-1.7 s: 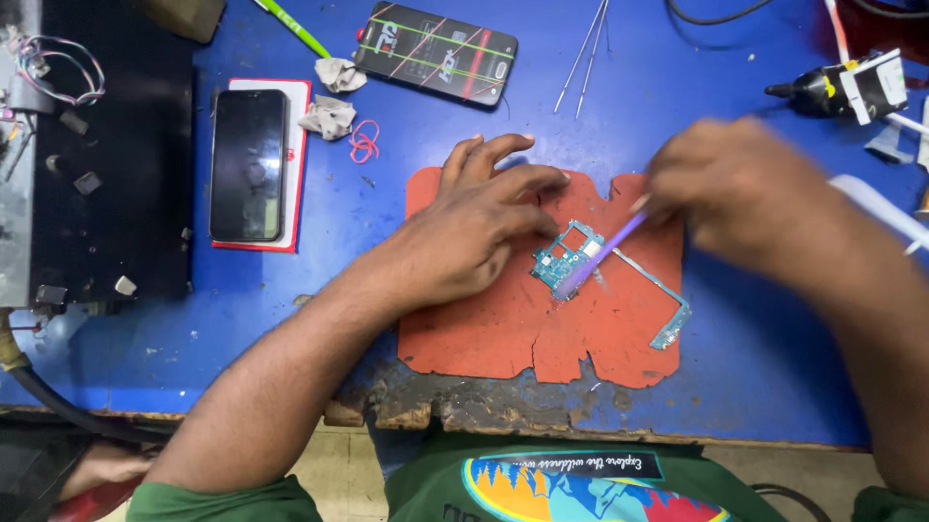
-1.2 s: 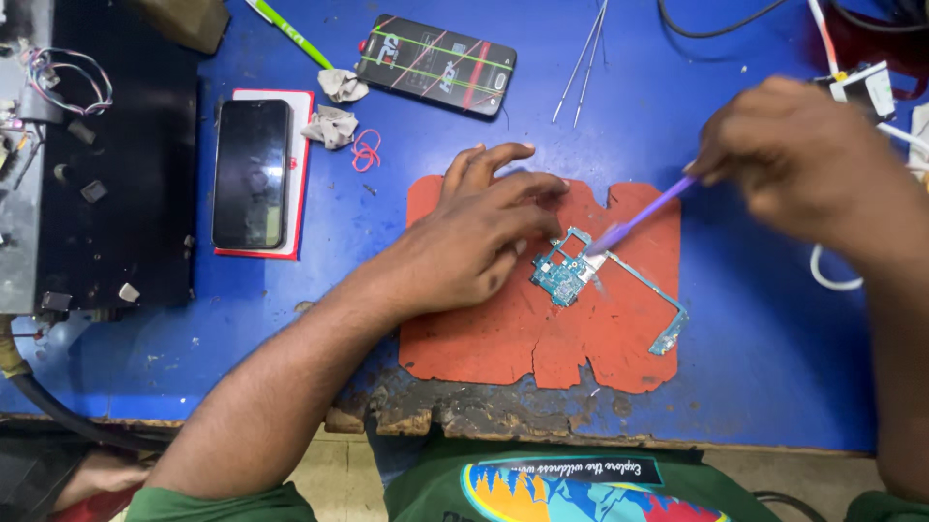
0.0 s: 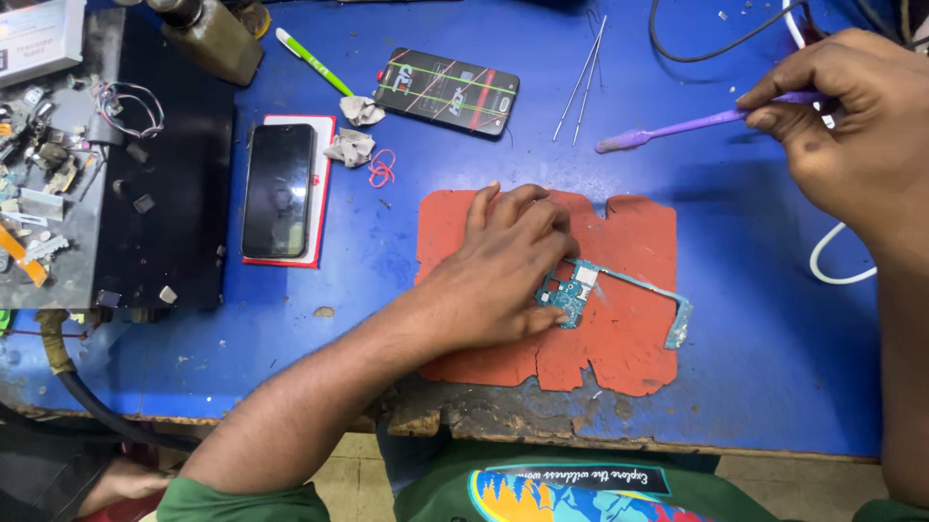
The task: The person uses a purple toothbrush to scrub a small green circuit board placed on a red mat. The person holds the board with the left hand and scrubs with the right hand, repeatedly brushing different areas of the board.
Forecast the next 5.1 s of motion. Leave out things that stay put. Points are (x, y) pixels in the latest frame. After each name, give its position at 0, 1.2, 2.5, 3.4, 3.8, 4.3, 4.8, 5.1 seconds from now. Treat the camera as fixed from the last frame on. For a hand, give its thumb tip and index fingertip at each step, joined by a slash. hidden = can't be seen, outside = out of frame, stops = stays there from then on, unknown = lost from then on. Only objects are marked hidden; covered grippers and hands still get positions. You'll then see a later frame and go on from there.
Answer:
purple toothbrush: (700, 123) (613, 266) (613, 233) (619, 252) (635, 248) (626, 257) (614, 268) (614, 279)
small green circuit board: (572, 294) (574, 284) (581, 278) stops
right hand: (753, 111)/(761, 103) (679, 226)/(647, 224) (683, 201)/(675, 207) (696, 267)/(659, 249) (699, 260)/(669, 245) (705, 277)/(673, 258) (710, 275)/(671, 263) (705, 289)/(672, 277)

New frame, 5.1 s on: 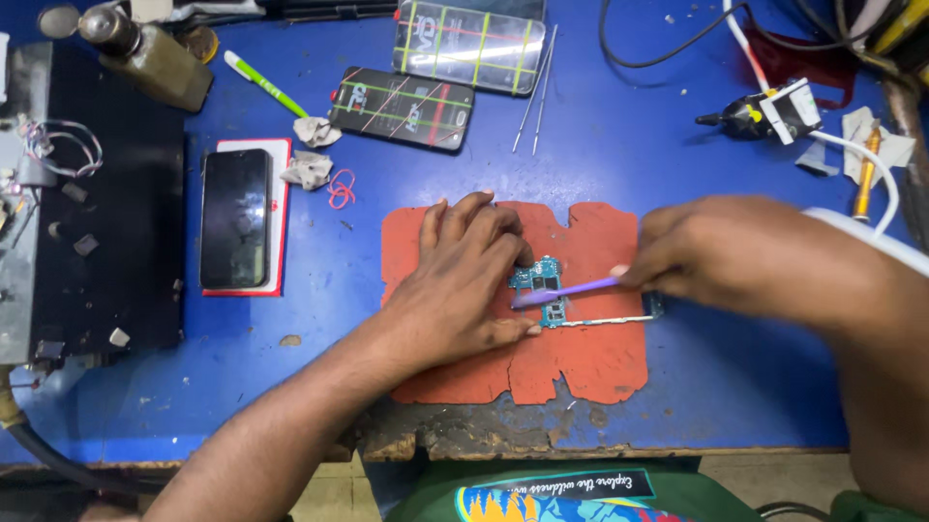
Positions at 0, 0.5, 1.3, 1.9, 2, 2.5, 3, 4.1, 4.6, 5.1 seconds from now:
purple toothbrush: (578, 290) (580, 285) (580, 267) (571, 278) (594, 251) (561, 297) (581, 258) (557, 287) (579, 252) (570, 254)
left hand: (529, 337)/(521, 258) (524, 338)/(520, 258) (514, 335)/(525, 261) (513, 332)/(530, 262) (512, 330)/(531, 261) (515, 330)/(533, 260) (509, 331)/(532, 260) stops
right hand: (664, 294)/(632, 284) (663, 285)/(623, 273) (629, 239)/(620, 224) (623, 253)/(604, 237) (626, 219)/(609, 210) (628, 249)/(601, 243) (613, 226)/(603, 222) (624, 243)/(615, 239) (613, 224)/(609, 221) (622, 224)/(617, 222)

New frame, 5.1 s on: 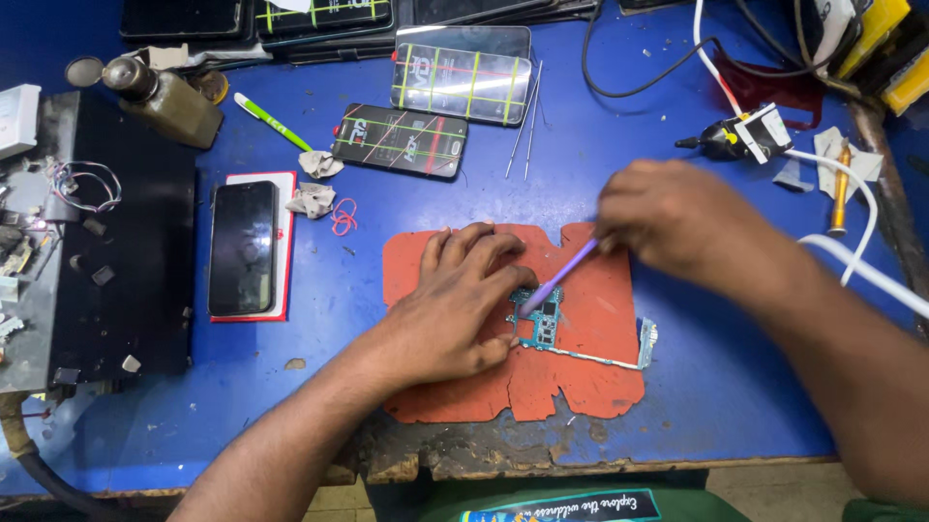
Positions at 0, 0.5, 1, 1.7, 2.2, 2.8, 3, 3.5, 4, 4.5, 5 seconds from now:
purple toothbrush: (565, 271) (559, 287) (585, 281) (577, 285) (573, 289) (562, 293) (580, 285) (571, 294) (565, 294) (565, 289) (555, 290)
left hand: (503, 346)/(526, 280) (502, 347)/(527, 279) (504, 349)/(523, 279) (502, 352)/(519, 281) (503, 352)/(520, 281) (503, 353)/(520, 280) (503, 353)/(518, 279) (504, 352)/(519, 280) (504, 352)/(522, 281) (522, 357)/(520, 278) (518, 357)/(520, 277)
right hand: (613, 242)/(608, 240) (620, 269)/(610, 259) (626, 290)/(618, 282) (623, 294)/(610, 277) (620, 298)/(609, 279) (616, 303)/(612, 286) (628, 299)/(615, 278) (621, 305)/(612, 288) (615, 300)/(604, 285) (616, 302)/(611, 286) (598, 298)/(593, 278)

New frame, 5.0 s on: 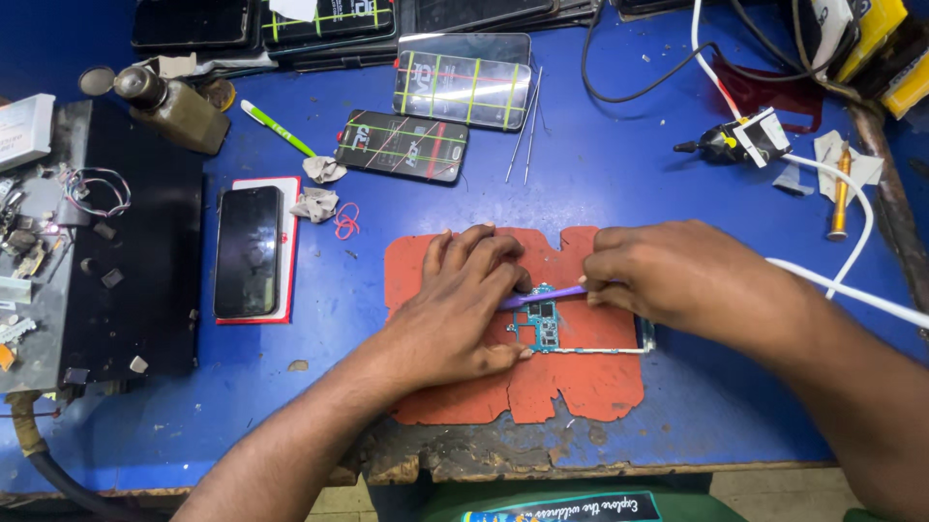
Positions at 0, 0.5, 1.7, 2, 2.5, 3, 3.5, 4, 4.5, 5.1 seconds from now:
purple toothbrush: (555, 294) (586, 291) (557, 303) (560, 302) (578, 294) (560, 297) (581, 293) (564, 295) (581, 291) (579, 291)
right hand: (597, 303)/(592, 283) (632, 301)/(615, 283) (626, 312)/(607, 296) (631, 305)/(604, 291) (626, 307)/(605, 290) (629, 302)/(602, 288) (633, 304)/(611, 288) (644, 295)/(622, 281) (628, 305)/(607, 288) (646, 297)/(629, 279)

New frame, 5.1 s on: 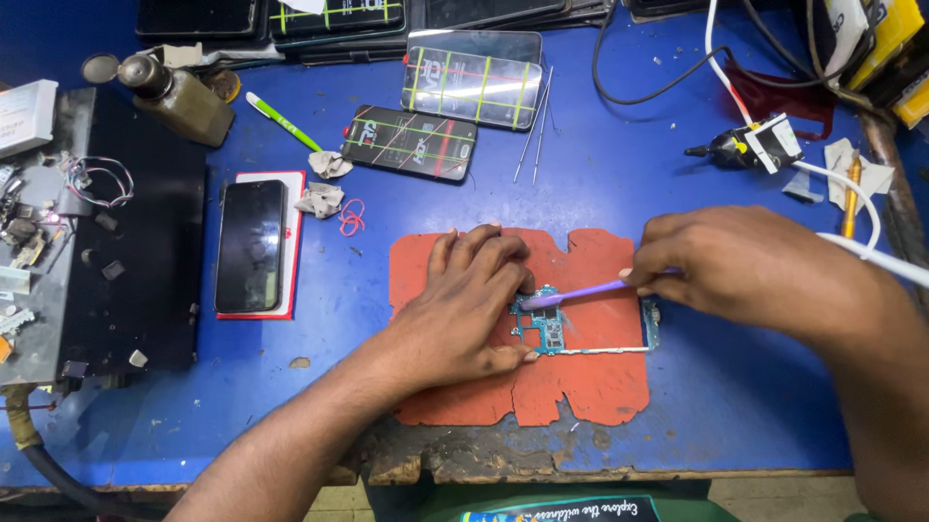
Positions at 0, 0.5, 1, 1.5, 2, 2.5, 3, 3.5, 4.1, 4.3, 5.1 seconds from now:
purple toothbrush: (586, 291) (596, 286) (568, 295) (596, 284) (563, 300) (598, 285) (564, 299) (588, 294) (567, 300) (587, 292) (560, 300)
right hand: (655, 299)/(638, 280) (647, 297)/(632, 279) (637, 304)/(615, 289) (643, 292)/(633, 277) (633, 311)/(613, 294) (638, 293)/(630, 277) (636, 308)/(613, 293) (650, 302)/(634, 286) (640, 306)/(618, 291) (646, 300)/(627, 284) (630, 312)/(607, 297)

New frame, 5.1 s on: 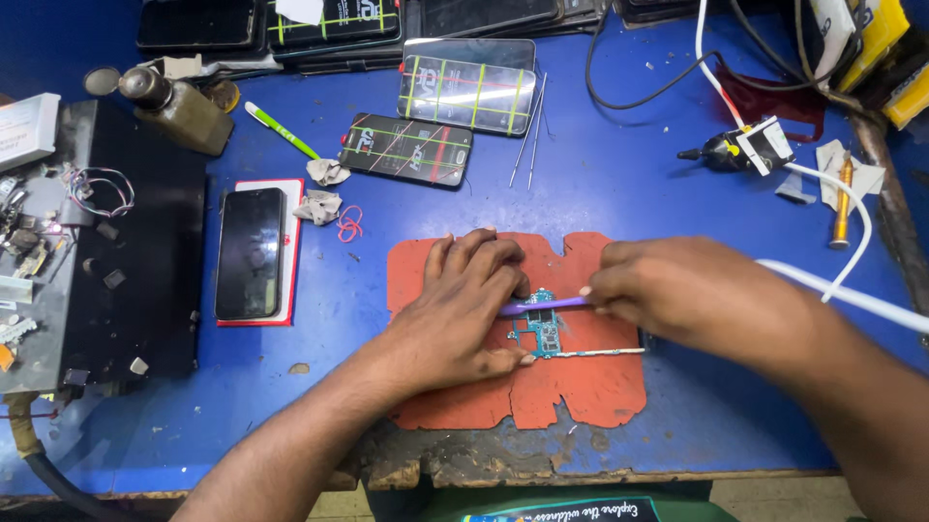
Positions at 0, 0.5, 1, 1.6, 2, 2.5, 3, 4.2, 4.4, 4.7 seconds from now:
purple toothbrush: (556, 304) (583, 290) (560, 302) (562, 304) (560, 303) (594, 296) (559, 307) (590, 298) (557, 304) (571, 297)
right hand: (624, 316)/(603, 301) (627, 300)/(614, 285) (631, 310)/(609, 298) (633, 311)/(613, 296) (629, 313)/(604, 295) (642, 308)/(624, 290) (640, 311)/(615, 296) (638, 309)/(620, 291) (626, 312)/(607, 297) (631, 309)/(607, 289)

